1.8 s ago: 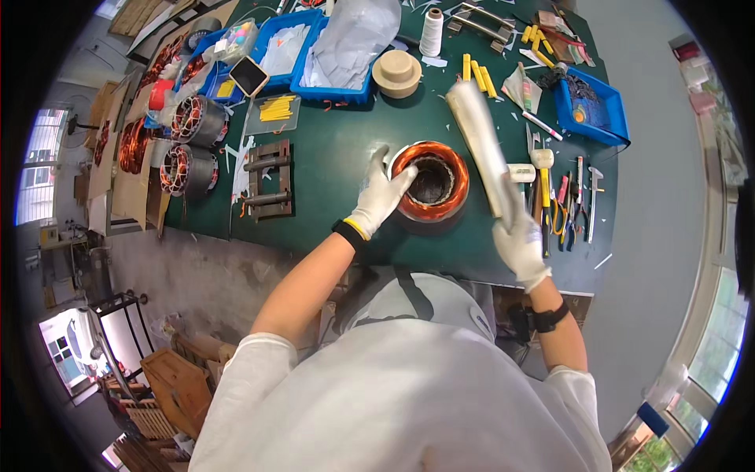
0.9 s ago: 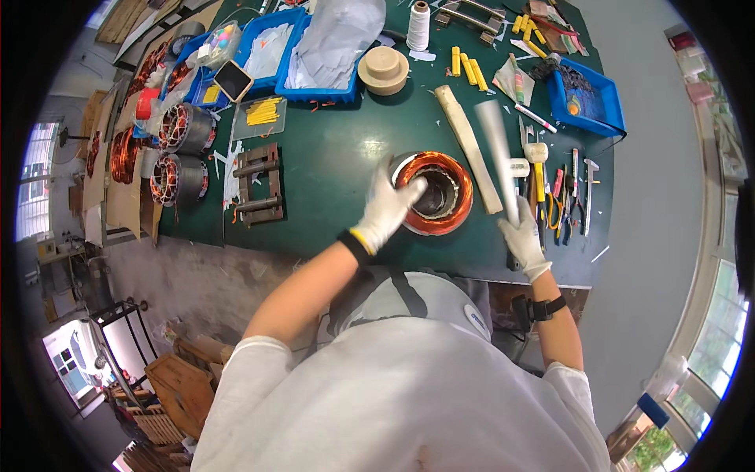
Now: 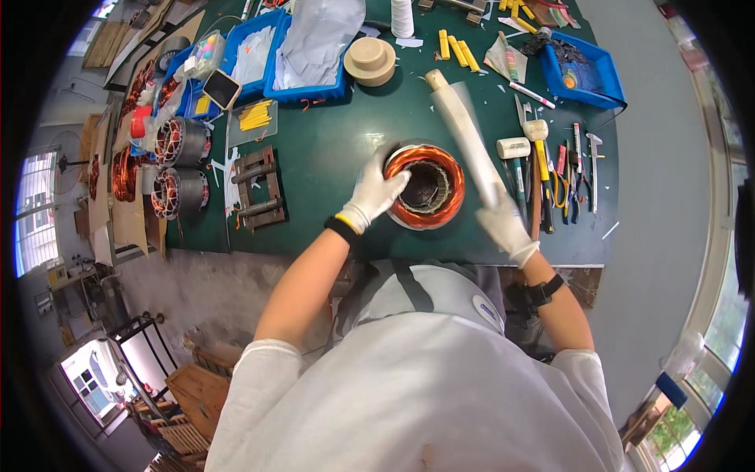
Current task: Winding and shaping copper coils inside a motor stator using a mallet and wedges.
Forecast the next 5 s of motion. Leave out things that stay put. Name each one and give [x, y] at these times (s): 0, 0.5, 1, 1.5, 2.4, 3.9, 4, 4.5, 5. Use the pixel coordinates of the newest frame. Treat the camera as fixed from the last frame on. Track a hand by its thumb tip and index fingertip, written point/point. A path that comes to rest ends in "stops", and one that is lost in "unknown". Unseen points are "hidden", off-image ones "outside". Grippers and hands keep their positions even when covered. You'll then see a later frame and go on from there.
motor stator with copper windings: [423, 185] [415, 183] [419, 175] [427, 171] [425, 185] [400, 165] [394, 158] [422, 169] [410, 181]
white plastic rod: [475, 150] [476, 141] [448, 145] [461, 145] [576, 171] [574, 179] stops
left hand: [406, 174]/[396, 144] [399, 171]/[382, 140] [401, 153]/[380, 137] [403, 169]/[390, 140] [332, 213]/[321, 214] [412, 172]/[398, 163] [394, 158]/[378, 155] [359, 150]/[396, 178] [370, 178]/[361, 162]
right hand: [484, 211]/[485, 193] [480, 202]/[482, 192] [484, 199]/[483, 186] [488, 205]/[489, 194] [575, 201]/[587, 187] [462, 194]/[459, 199] [449, 176]/[434, 181] [436, 164]/[447, 166] [399, 214]/[404, 196]

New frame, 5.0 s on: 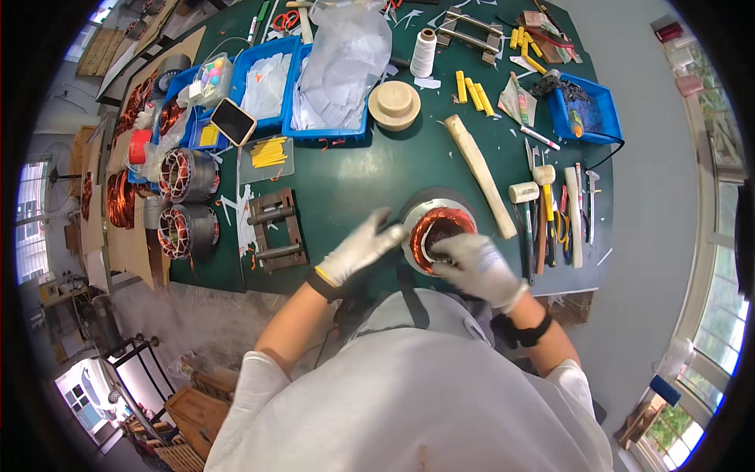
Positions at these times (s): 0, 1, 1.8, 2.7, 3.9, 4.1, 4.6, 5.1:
motor stator with copper windings: [439, 234] [450, 226] [447, 226] [446, 224] [448, 235] [450, 236] [457, 238] [458, 234]
long pale wooden stick: [483, 175] [507, 186] [494, 207] [492, 233] [514, 250] [657, 332] [622, 322] [506, 249]
left hand: [402, 231]/[385, 209] [456, 210]/[431, 196] [443, 209]/[422, 197] [435, 218]/[418, 177] [427, 267]/[421, 249] [424, 258]/[426, 242] [427, 259]/[433, 243] [435, 263]/[440, 248]
right hand: [435, 270]/[438, 252] [508, 223]/[513, 205] [506, 251]/[510, 234] [493, 276]/[501, 262] [496, 286]/[523, 244] [571, 301]/[619, 284] [530, 298]/[561, 270] [511, 285]/[537, 258]

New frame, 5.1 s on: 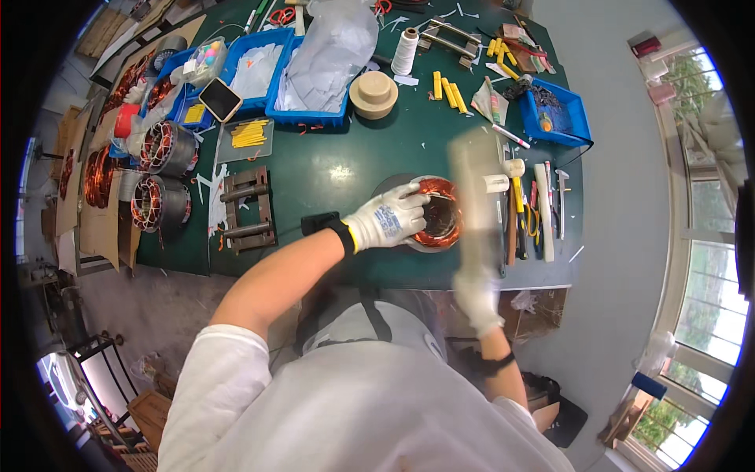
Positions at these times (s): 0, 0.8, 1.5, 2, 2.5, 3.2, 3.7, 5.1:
motor stator with copper windings: [429, 214] [429, 202] [420, 202] [415, 209] [418, 218] [428, 217] [428, 212] [426, 221]
long pale wooden stick: [478, 212] [557, 247] [577, 165] [620, 222] [621, 290] [490, 225] [428, 201] [500, 204]
left hand: [406, 244]/[411, 228] [413, 231]/[416, 214] [393, 234]/[403, 209] [387, 240]/[395, 214] [386, 244]/[395, 228] [419, 269]/[425, 233] [338, 224]/[335, 199] [403, 202]/[399, 188]
right hand: [484, 259]/[510, 229] [505, 246]/[520, 220] [524, 246]/[551, 213] [543, 253]/[559, 235] [512, 276]/[544, 248] [479, 290]/[513, 251] [450, 288]/[461, 245] [484, 250]/[490, 237]

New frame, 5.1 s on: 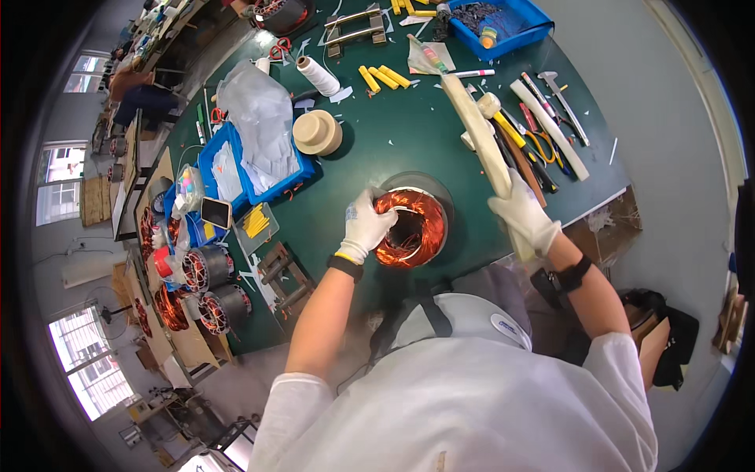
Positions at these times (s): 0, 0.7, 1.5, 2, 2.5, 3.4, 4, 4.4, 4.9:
motor stator with copper windings: [412, 224] [412, 224] [417, 214] [403, 214] [394, 219] [411, 226] [418, 214] [417, 210] [412, 215]
long pale wooden stick: [487, 157] [462, 206] [495, 197] [467, 186] [447, 207] [471, 219] [476, 207] [464, 169] [458, 152]
left hand: [393, 211]/[384, 200] [398, 219]/[386, 209] [403, 201]/[385, 183] [391, 228]/[354, 212] [381, 221]/[356, 208] [392, 223]/[362, 200] [412, 213]/[373, 189] [404, 199]/[395, 175] [401, 211]/[394, 205]
right hand: [495, 214]/[497, 196] [492, 248]/[494, 229] [482, 246]/[494, 227] [474, 240]/[482, 218] [462, 246]/[472, 225] [476, 260]/[486, 245] [477, 253]/[491, 234] [482, 208]/[488, 176] [450, 195]/[451, 178]

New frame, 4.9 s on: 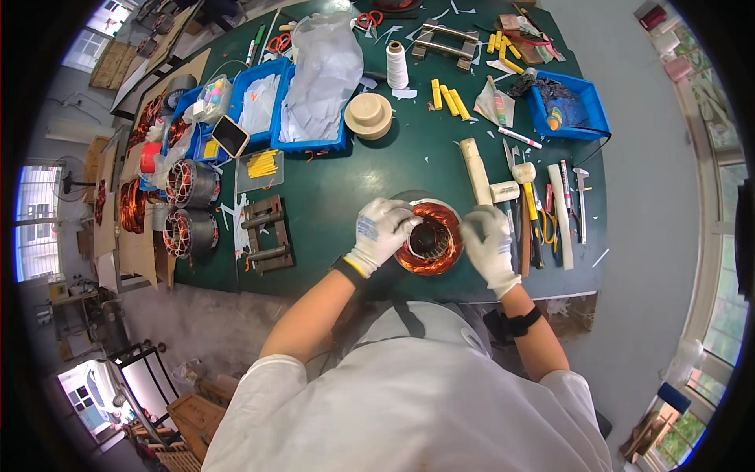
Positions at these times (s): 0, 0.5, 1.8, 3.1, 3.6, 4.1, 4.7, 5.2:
motor stator with copper windings: [427, 235] [426, 237] [423, 236] [420, 241] [420, 241] [420, 243] [405, 240] [404, 239]
left hand: [417, 225]/[413, 218] [417, 236]/[409, 231] [405, 268]/[394, 257] [400, 281]/[402, 264] [256, 205]/[265, 228] [386, 194]/[395, 191] [365, 238]/[355, 224] [395, 285]/[404, 265]
right hand: [462, 232]/[469, 218] [466, 282]/[461, 290] [446, 226]/[442, 210] [553, 253]/[537, 244] [633, 289]/[628, 269] [441, 229]/[443, 193] [417, 273]/[440, 203] [429, 256]/[439, 228]

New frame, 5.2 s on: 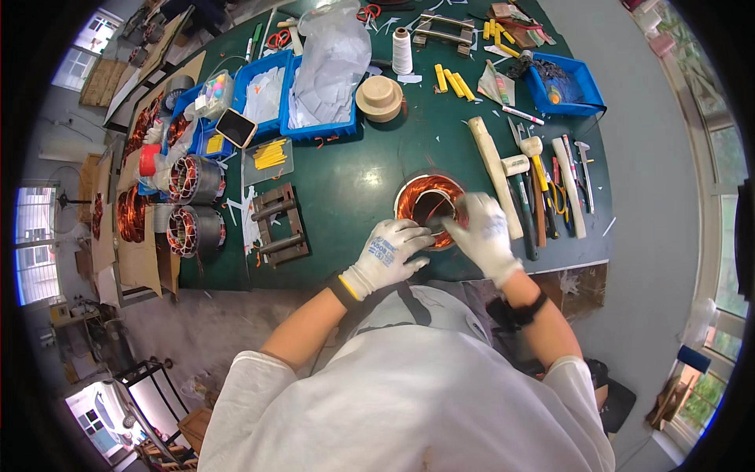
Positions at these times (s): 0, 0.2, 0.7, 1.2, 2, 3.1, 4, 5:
left hand: [423, 260]/[431, 238] [406, 224]/[400, 202] [419, 220]/[395, 180] [384, 192]/[377, 178] [411, 192]/[403, 165] [409, 194]/[397, 185] [417, 195]/[415, 188] [419, 179]/[417, 170]
right hand: [454, 227]/[462, 198] [445, 202]/[449, 186] [449, 220]/[448, 212] [449, 202]/[449, 183] [450, 180]/[434, 167] [424, 177]/[416, 156] [456, 181]/[443, 156] [438, 172]/[435, 155]

